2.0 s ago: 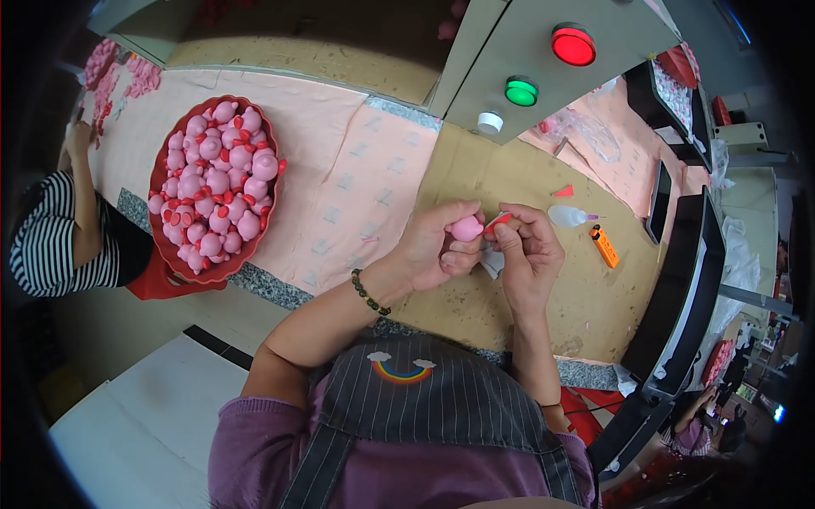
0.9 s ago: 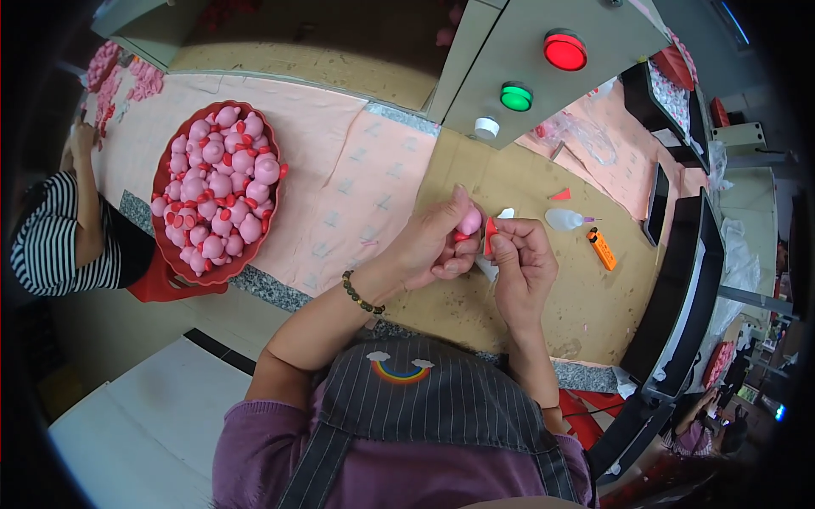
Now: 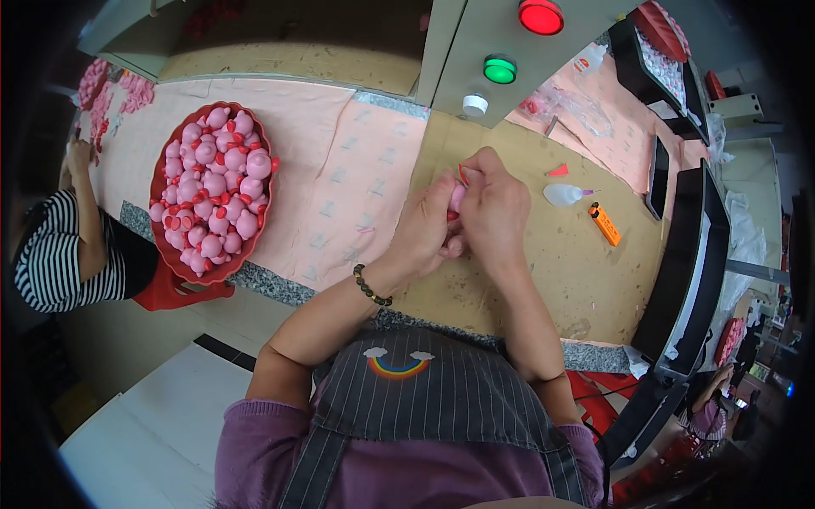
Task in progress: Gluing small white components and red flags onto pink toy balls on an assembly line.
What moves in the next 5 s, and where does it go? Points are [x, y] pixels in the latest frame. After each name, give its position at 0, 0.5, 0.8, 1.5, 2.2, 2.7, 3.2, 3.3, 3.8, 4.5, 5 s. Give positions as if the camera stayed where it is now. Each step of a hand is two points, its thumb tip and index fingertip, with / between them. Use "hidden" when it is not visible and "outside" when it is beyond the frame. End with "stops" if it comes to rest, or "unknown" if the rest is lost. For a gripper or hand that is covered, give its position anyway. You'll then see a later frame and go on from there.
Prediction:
small folded red sheet: [462, 176] [464, 176] [466, 177] [469, 178] hidden hidden hidden hidden hidden [478, 184] [480, 183]
left hand: [440, 168]/[465, 203] [432, 169]/[458, 193] [440, 167]/[463, 204] [445, 173]/[466, 206] [485, 212]/[479, 176] [482, 213]/[475, 177] [463, 201]/[473, 166] [460, 197]/[472, 163] [456, 193]/[470, 160] [471, 200]/[462, 168] [470, 204]/[460, 170]
right hand: [479, 174]/[474, 169] [466, 181]/[459, 179] [476, 194]/[471, 193] [475, 182]/[469, 178] [491, 187]/[485, 188] [486, 190]/[481, 193] [484, 193]/[481, 196] [484, 193]/[480, 196] [481, 194]/[480, 193] [486, 192]/[483, 189] [485, 192]/[484, 177]

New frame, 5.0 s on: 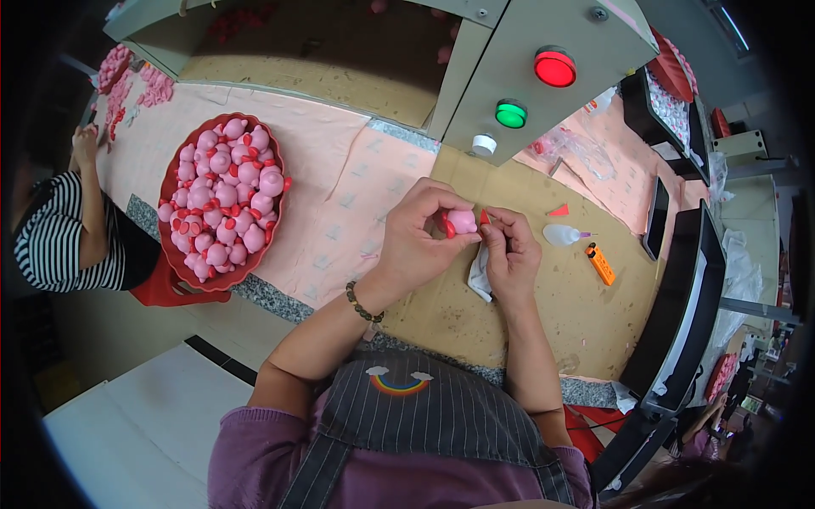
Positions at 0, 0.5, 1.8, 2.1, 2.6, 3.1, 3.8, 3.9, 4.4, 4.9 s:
pink toy figure with red feet: [460, 223] [468, 217] [472, 240] [474, 230] [476, 228] [454, 205] [209, 106] hidden hidden hidden
left hand: [473, 238]/[466, 205] [471, 220]/[480, 209] [465, 214]/[486, 233] [466, 210]/[477, 230] [473, 211]/[473, 233] [455, 197]/[458, 196] [216, 104]/[207, 100] [334, 42]/[323, 37] outside [435, 6]/outside
right hand: [488, 227]/[488, 212] [500, 224]/[501, 210] [508, 229]/[503, 222] [489, 243]/[484, 233] [487, 248]/[480, 242] [497, 225]/[492, 225] [494, 226]/[490, 227] [495, 227]/[492, 227] [495, 228]/[495, 228] [488, 227]/[487, 228]

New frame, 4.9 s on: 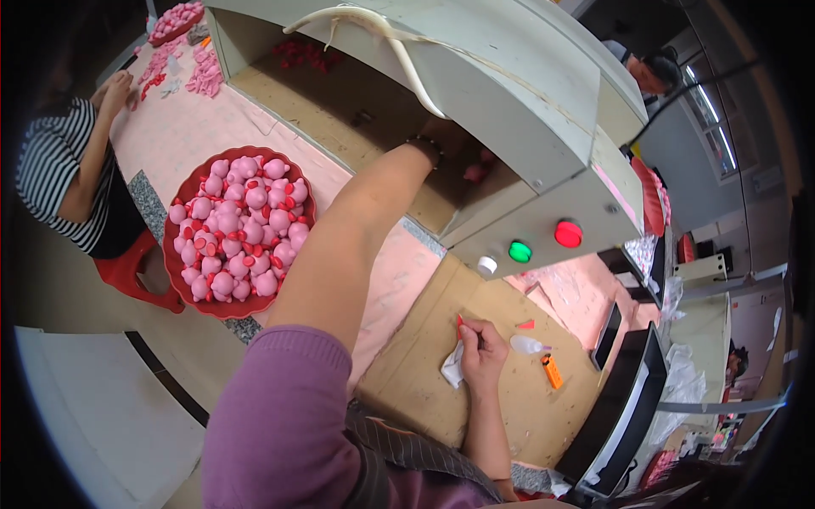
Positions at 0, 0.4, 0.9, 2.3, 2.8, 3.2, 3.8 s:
pink toy figure with red feet: hidden [417, 235] [476, 333] [469, 343] stops
small folded red sheet: [460, 323] [445, 333] hidden hidden hidden hidden hidden
left hand: [474, 120]/[473, 96] [421, 240]/[420, 223] [467, 342]/[481, 311] [470, 360]/[473, 337] [467, 357]/[482, 334] [468, 353]/[479, 333] [469, 350]/[479, 329]
right hand: [465, 327]/[463, 327] [456, 337]/[454, 334] [476, 355]/[495, 332] [480, 348]/[478, 338] [487, 343]/[483, 340] [483, 346]/[483, 333] [476, 358]/[478, 330]

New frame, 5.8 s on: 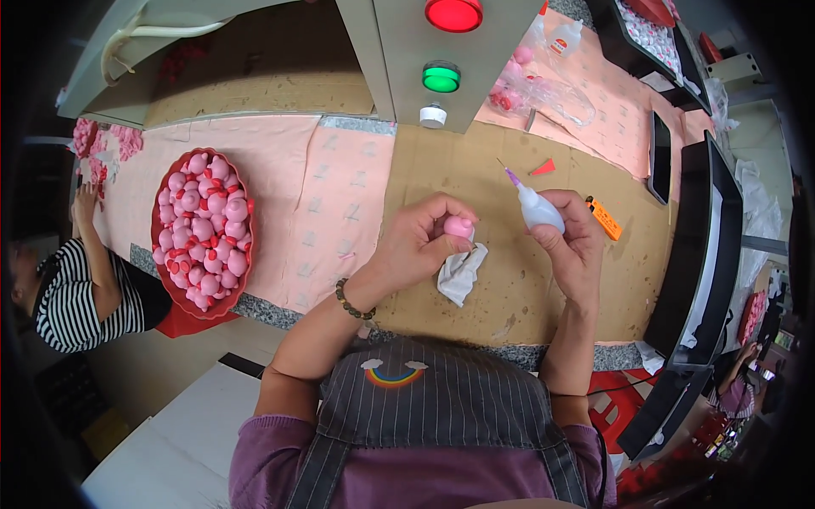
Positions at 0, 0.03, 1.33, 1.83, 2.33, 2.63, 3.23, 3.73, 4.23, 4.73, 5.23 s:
glue bottle with purple nozzle: [539, 211] [541, 211] [545, 238] [542, 238] [538, 238] [536, 238] [537, 238] [531, 239] stops
left hand: [462, 245]/[469, 224] [464, 247]/[471, 224] [461, 265]/[473, 246] [464, 264]/[475, 244] [464, 262]/[474, 245] [465, 263]/[476, 244] [465, 263]/[476, 244] [465, 263]/[476, 244] [466, 263]/[476, 243] [470, 261]/[477, 242] [472, 259]/[477, 239]
right hand: [526, 230]/[529, 210] [530, 229]/[533, 209] [535, 243]/[544, 237] [534, 246]/[543, 236] stops

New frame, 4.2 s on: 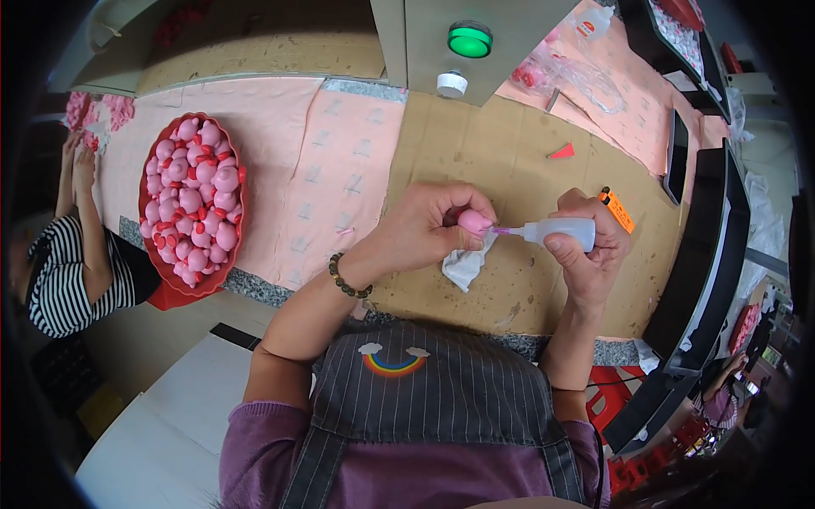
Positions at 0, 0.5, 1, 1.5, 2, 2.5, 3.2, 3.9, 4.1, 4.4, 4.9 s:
pink toy figure with red feet: [474, 221] [475, 220] [475, 219] [475, 219] [472, 215] [466, 192] [470, 193] [473, 193] [461, 183] stops
glue bottle with purple nozzle: [561, 234] [560, 237] [562, 234] [557, 235] [589, 183] [564, 169] stops
crumpled white tissue: [465, 263] [465, 263] [465, 263] [465, 263] [465, 263] [465, 263] [472, 189] [506, 137] [473, 191] [499, 158] [482, 232]
left hand: [475, 245]/[487, 225] [478, 244]/[488, 223] [481, 242]/[488, 221] [478, 242]/[488, 222] [481, 239]/[485, 215] [449, 178]/[479, 169] [456, 176]/[478, 170] [465, 187]/[485, 172] [463, 179]/[477, 158] [460, 177]/[470, 160] [457, 181]/[465, 162]

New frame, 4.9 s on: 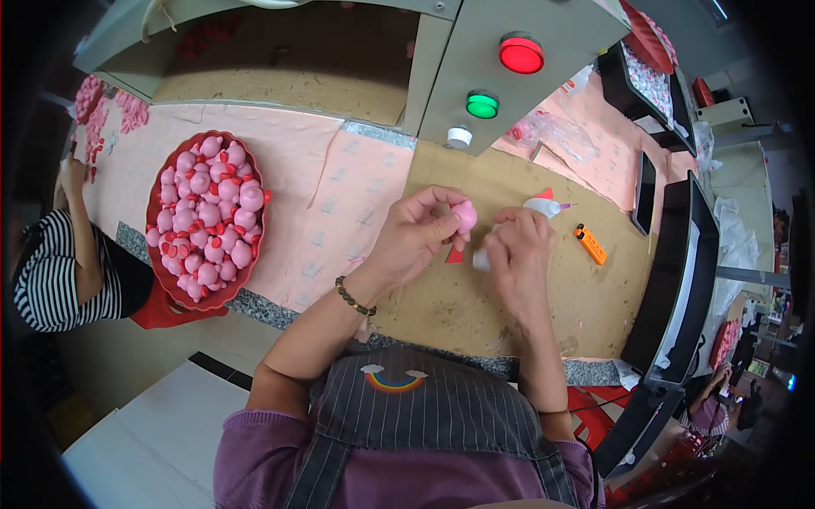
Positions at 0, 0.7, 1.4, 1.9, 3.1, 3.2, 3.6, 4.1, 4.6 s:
pink toy figure with red feet: [462, 216] [489, 241] [480, 244] [476, 247] [474, 248] [474, 248] [474, 247] [477, 230] [484, 249]
small folded red sheet: [455, 256] hidden hidden [455, 208] stops
crumpled white tissue: [481, 258] [500, 280] stops
left hand: [458, 217]/[465, 201] [473, 240]/[484, 228] [473, 256]/[475, 221] [461, 261]/[475, 228] [462, 261]/[475, 231] [462, 261]/[474, 232] [463, 258]/[475, 229] [460, 212]/[483, 226] [474, 227]/[494, 247]
right hand: [503, 225]/[503, 225] [505, 238]/[503, 225] [499, 247]/[494, 235] [491, 256]/[489, 241] [489, 255]/[486, 243] [489, 255]/[486, 243] [492, 251]/[488, 243] [475, 257]/[497, 218] [473, 260]/[492, 232]

